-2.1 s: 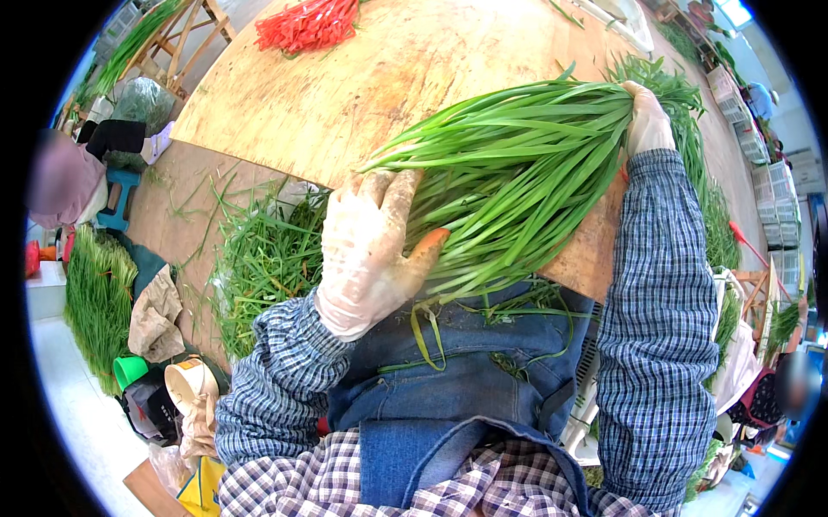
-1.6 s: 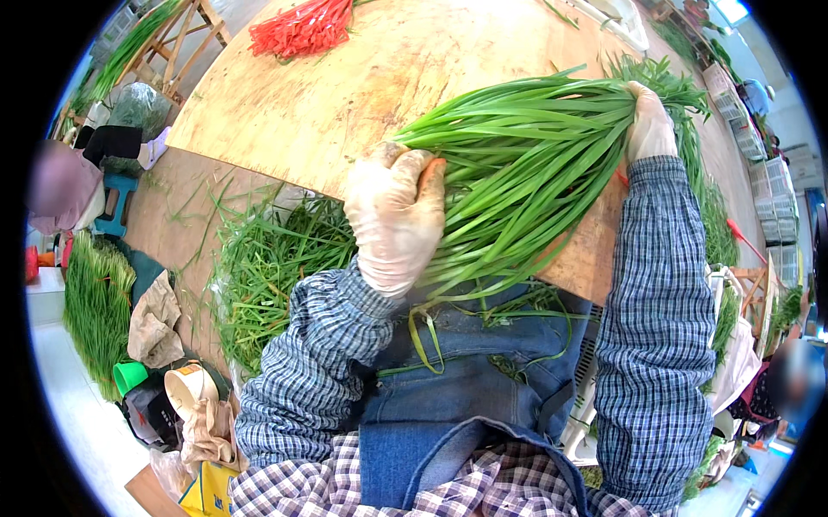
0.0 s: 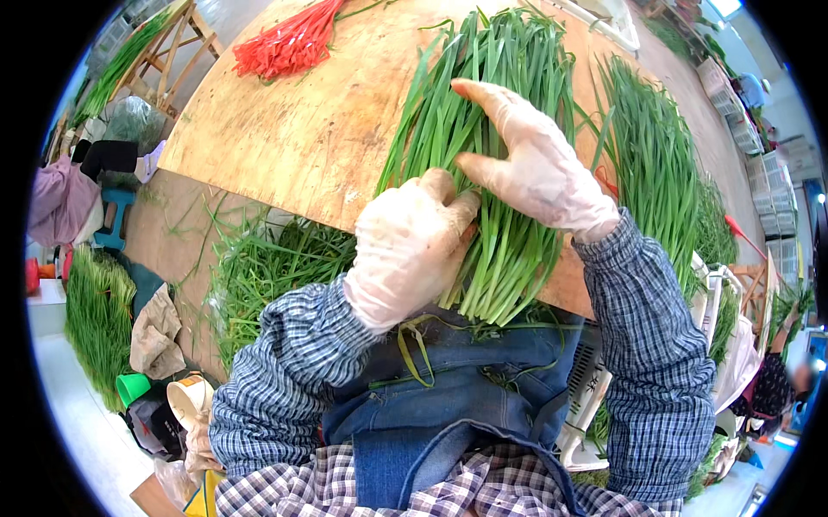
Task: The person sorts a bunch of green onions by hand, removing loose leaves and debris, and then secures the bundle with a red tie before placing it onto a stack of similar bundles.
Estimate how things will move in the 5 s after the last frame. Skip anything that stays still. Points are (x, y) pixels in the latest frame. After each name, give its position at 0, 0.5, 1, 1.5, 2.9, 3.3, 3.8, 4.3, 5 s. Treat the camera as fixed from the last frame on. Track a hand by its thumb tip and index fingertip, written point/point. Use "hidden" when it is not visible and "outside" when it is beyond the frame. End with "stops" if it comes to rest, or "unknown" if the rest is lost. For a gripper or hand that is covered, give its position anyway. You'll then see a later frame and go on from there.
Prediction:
bunch of green onions: (481, 162) (481, 172) (493, 175) (483, 185) (479, 177) (487, 177) (492, 172) (486, 171) (485, 179)
left hand: (460, 231)/(469, 202) (277, 259)/(281, 255) (441, 240)/(453, 208) (422, 240)/(425, 228) (479, 248)/(466, 231) (492, 235)/(463, 225) (471, 211)/(457, 210) (488, 208)/(475, 192) (259, 271)/(286, 280)
right hand: (476, 155)/(469, 85) (548, 198)/(525, 138) (536, 182)/(523, 128) (440, 163)/(431, 122) (509, 200)/(511, 123) (515, 202)/(519, 126) (512, 202)/(521, 128) (516, 199)/(530, 131) (536, 204)/(554, 141)

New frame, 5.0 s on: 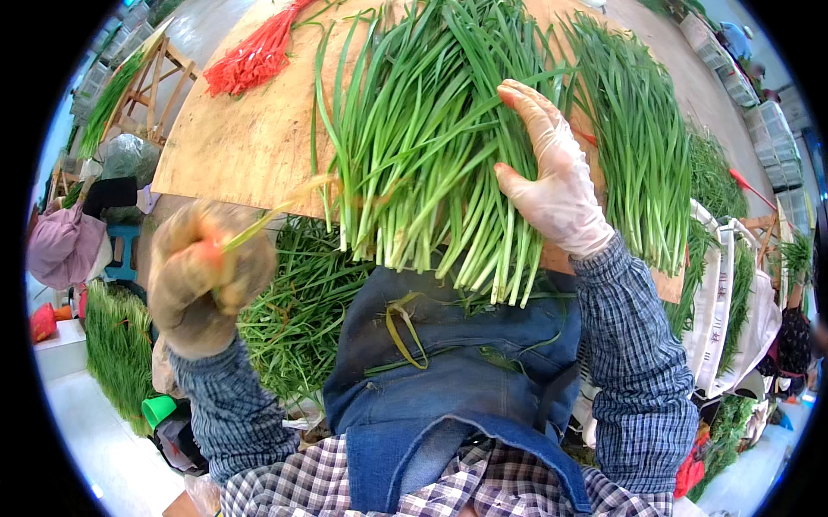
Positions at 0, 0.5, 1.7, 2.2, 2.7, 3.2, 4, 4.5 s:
bunch of green onions: (442, 142) (434, 147) (435, 142) (422, 131) stops
left hand: (198, 250)/(232, 259) (301, 297)/(296, 286) (385, 216)/(373, 196) (358, 199)/(357, 203) (398, 200)/(397, 207) (363, 147)/(357, 141) (402, 241)/(411, 208) (299, 293)/(303, 280)
right hand: (504, 160)/(507, 90) (468, 169)/(451, 141) (448, 152)/(414, 119) (436, 134)/(431, 121) (413, 205)/(418, 197) (418, 224)/(423, 196) (432, 183)/(431, 193) (470, 187)/(461, 187)

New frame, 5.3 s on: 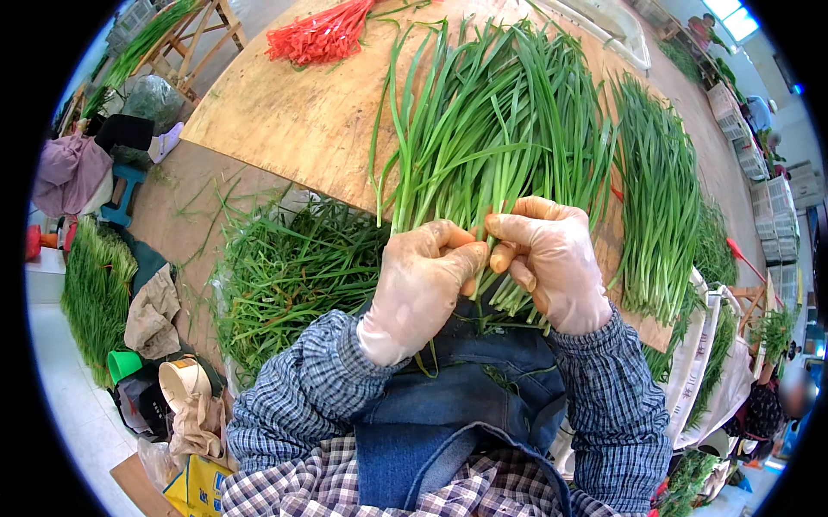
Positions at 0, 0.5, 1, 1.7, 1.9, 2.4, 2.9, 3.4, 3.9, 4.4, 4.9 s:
bunch of green onions: (498, 153) (498, 153) (498, 153) (491, 174) (485, 171) (494, 160) (494, 164) (488, 163) (491, 167) stops
left hand: (481, 248)/(478, 254) (269, 317)/(265, 318) (380, 215)/(381, 191) (291, 339)/(289, 330) (326, 313)/(332, 296) (427, 237)/(452, 194) (460, 280)/(470, 264) (430, 319)/(440, 295) (483, 267)/(471, 255) (488, 266)/(483, 267) (320, 332)/(326, 315)
right hand: (495, 218)/(495, 223) (491, 209)/(485, 218) (465, 121)/(445, 100) (415, 144)/(404, 125) (464, 108)/(448, 71) (547, 234)/(546, 166) (531, 232)/(522, 192) (531, 232)/(533, 206) (510, 231)/(535, 205) (509, 228)/(535, 201) (535, 244)/(541, 201)

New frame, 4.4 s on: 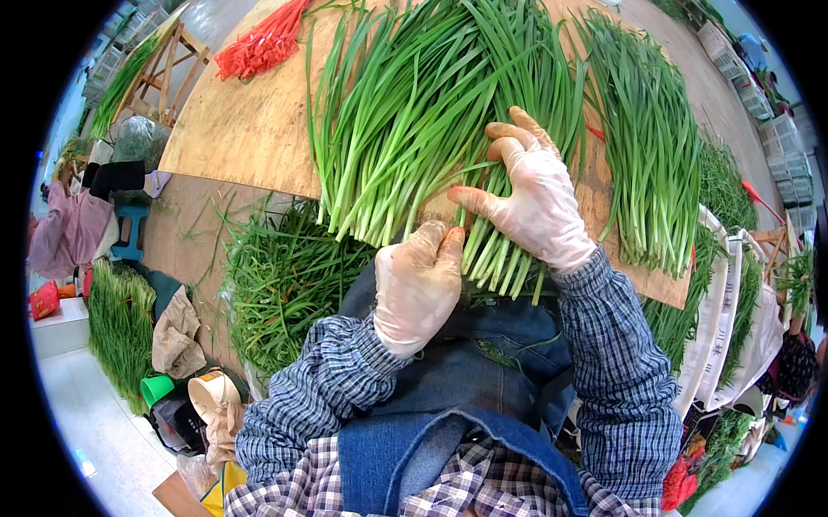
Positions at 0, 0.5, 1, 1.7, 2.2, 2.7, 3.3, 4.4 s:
bunch of green onions: (442, 129) (443, 134) (444, 132) (443, 133) (446, 137) (445, 137) (444, 137) (416, 133)
left hand: (452, 234)/(449, 236) (296, 325)/(300, 307) (470, 260)/(478, 253) (484, 288)/(477, 258) (457, 262)/(464, 260) (486, 244)/(481, 245) (367, 282)/(368, 263) (389, 221)/(378, 207)
right hand: (473, 189)/(498, 155) (504, 201)/(503, 153) (511, 201)/(502, 152) (517, 198)/(507, 151) (513, 201)/(498, 150) (499, 209)/(496, 146) (500, 207)/(498, 136) (474, 195)/(441, 160)

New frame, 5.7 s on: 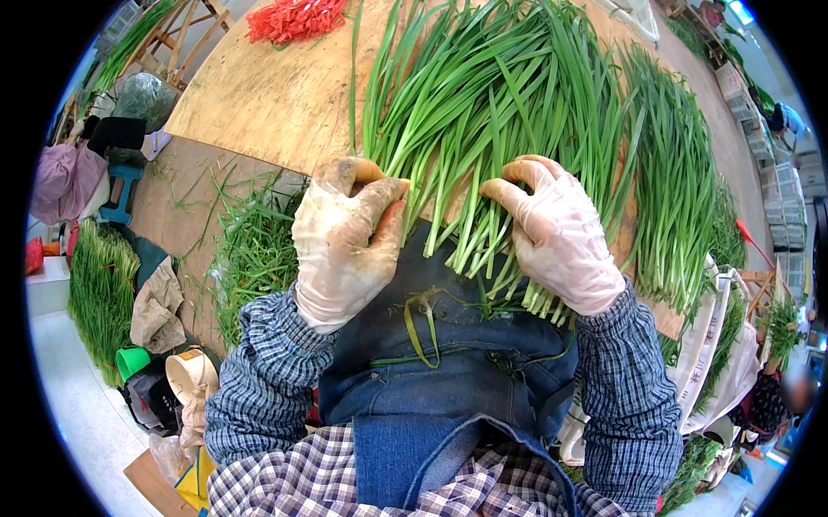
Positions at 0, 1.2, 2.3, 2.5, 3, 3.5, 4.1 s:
bunch of green onions: (489, 145) (503, 131) (490, 143) (490, 143) (490, 143) (522, 136) (544, 155)
left hand: (398, 213)/(398, 183) (412, 213)/(415, 200) (401, 249)/(391, 244) (414, 244)/(400, 219) (372, 294)/(371, 286) (359, 151)/(337, 123) (471, 207)/(454, 160)
right hand: (529, 217)/(498, 186) (473, 157)/(423, 133) (589, 181)/(567, 134) (595, 210)/(576, 163) (585, 203)/(563, 157) (589, 308)/(572, 293) (528, 279)/(507, 270)

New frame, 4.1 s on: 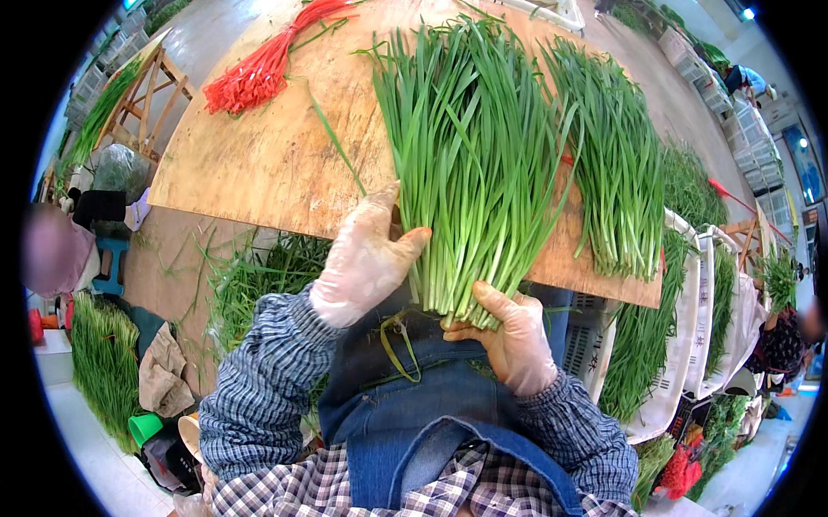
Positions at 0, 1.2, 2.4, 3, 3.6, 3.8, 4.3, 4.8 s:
bunch of green onions: (472, 168) (457, 179) (450, 203) stops
left hand: (419, 229)/(399, 191) (433, 305)/(419, 322) (419, 312)/(404, 310) (401, 283)/(384, 259) (277, 211)/(279, 216) (231, 237)/(232, 237) (374, 259)/(373, 229) (385, 252)/(384, 243)
right hand: (484, 283)/(466, 279) (472, 309)/(452, 285) (454, 317)/(434, 298) stops

